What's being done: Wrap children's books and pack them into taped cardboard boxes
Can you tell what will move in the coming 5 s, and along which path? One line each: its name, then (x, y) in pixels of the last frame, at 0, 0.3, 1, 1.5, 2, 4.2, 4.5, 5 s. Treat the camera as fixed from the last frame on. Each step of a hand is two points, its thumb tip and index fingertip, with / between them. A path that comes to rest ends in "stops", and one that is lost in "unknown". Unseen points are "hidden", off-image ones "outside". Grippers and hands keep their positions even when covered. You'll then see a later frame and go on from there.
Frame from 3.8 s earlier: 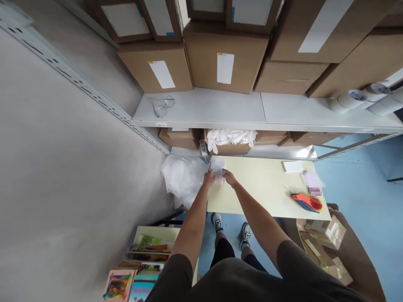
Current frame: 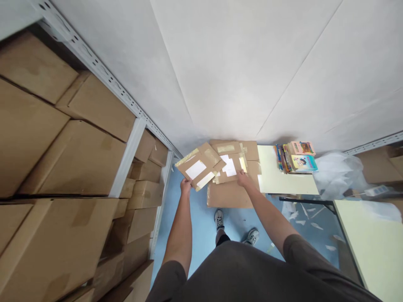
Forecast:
small cardboard box with white labels: (200, 166) (212, 165) (354, 197) outside outside outside outside outside
left hand: (194, 177)/(192, 177) (195, 176)/(192, 174) (322, 192)/(319, 177) (389, 230)/(386, 220) outside outside outside outside
right hand: (240, 181)/(237, 171) (240, 170)/(239, 163) (392, 238)/(385, 223) outside outside unknown

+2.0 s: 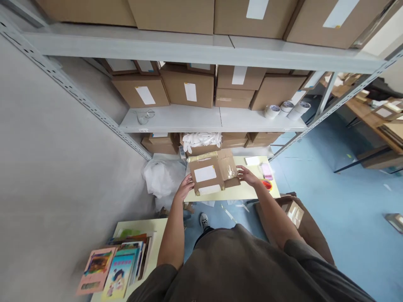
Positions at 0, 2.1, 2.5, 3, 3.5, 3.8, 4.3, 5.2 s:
small cardboard box with white labels: (213, 171) (227, 173) (225, 173) (226, 177) (226, 175) (226, 175) (228, 176) (229, 173)
orange and blue tape dispenser: (266, 185) (266, 185) (266, 185) (266, 185) (266, 185) (266, 185) (266, 185) (259, 182)
left hand: (194, 184)/(192, 174) (213, 168)/(209, 163) (213, 177)/(210, 171) (219, 184)/(216, 176) (218, 180)/(218, 178) (218, 179)/(211, 170) (217, 178)/(217, 171) (224, 180)/(221, 170)

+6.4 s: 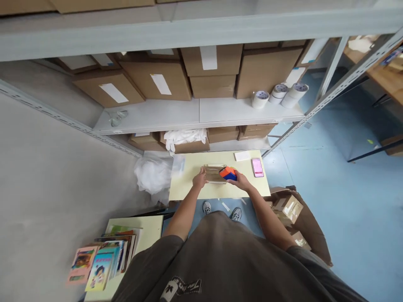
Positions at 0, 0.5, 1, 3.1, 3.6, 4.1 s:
orange and blue tape dispenser: (228, 174) (219, 176) hidden (215, 173) (215, 174) (237, 173)
left hand: (209, 182)/(208, 170) (210, 183)/(207, 169) (209, 168)/(211, 176) unknown
right hand: (228, 180)/(230, 173) (218, 182)/(218, 177) unknown

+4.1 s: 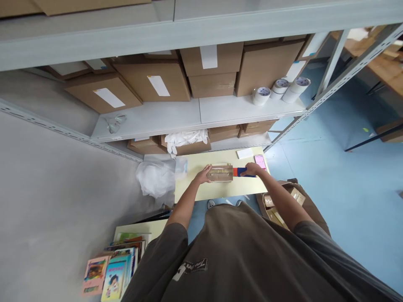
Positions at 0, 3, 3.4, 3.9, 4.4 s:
small cardboard box with white labels: (220, 173) (223, 165) stops
orange and blue tape dispenser: (242, 172) (257, 182) stops
left hand: (211, 183)/(213, 167) (214, 176)/(208, 166) (214, 169)/(212, 164) (215, 170)/(216, 172) (217, 178)/(217, 172)
right hand: (240, 176)/(246, 172) (239, 176)/(238, 171) (237, 168)/(237, 161) (238, 169)/(235, 167) (234, 170)/(231, 158)

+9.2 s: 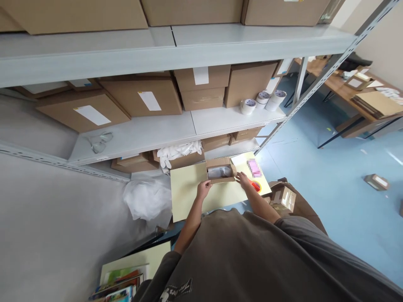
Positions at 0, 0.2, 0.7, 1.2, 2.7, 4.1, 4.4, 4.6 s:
small cardboard box with white labels: (220, 171) (218, 172) (217, 171) (217, 173) (215, 174) hidden (225, 182) (225, 182)
orange and blue tape dispenser: (254, 185) (254, 185) (254, 185) (254, 185) (248, 183) (226, 180) (227, 180) (230, 179)
left hand: (211, 185)/(211, 181) (209, 184)/(209, 182) (207, 177)/(206, 178) (209, 180)/(208, 180) (208, 171)/(206, 170) unknown
right hand: (237, 170)/(236, 168) (235, 168)/(232, 166) (226, 176)/(226, 172) unknown

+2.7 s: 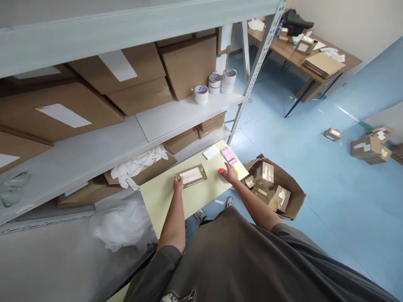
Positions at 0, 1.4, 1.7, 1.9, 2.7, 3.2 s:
small cardboard box with white labels: (191, 176) hidden (202, 181) stops
orange and blue tape dispenser: (225, 174) (199, 183) (199, 184) (201, 182) (205, 181) (209, 177)
right hand: (224, 172)/(223, 163) (203, 186)/(204, 180) (205, 187)/(206, 181) (206, 185)/(207, 180) (208, 182)/(209, 177) (212, 179)/(215, 174)

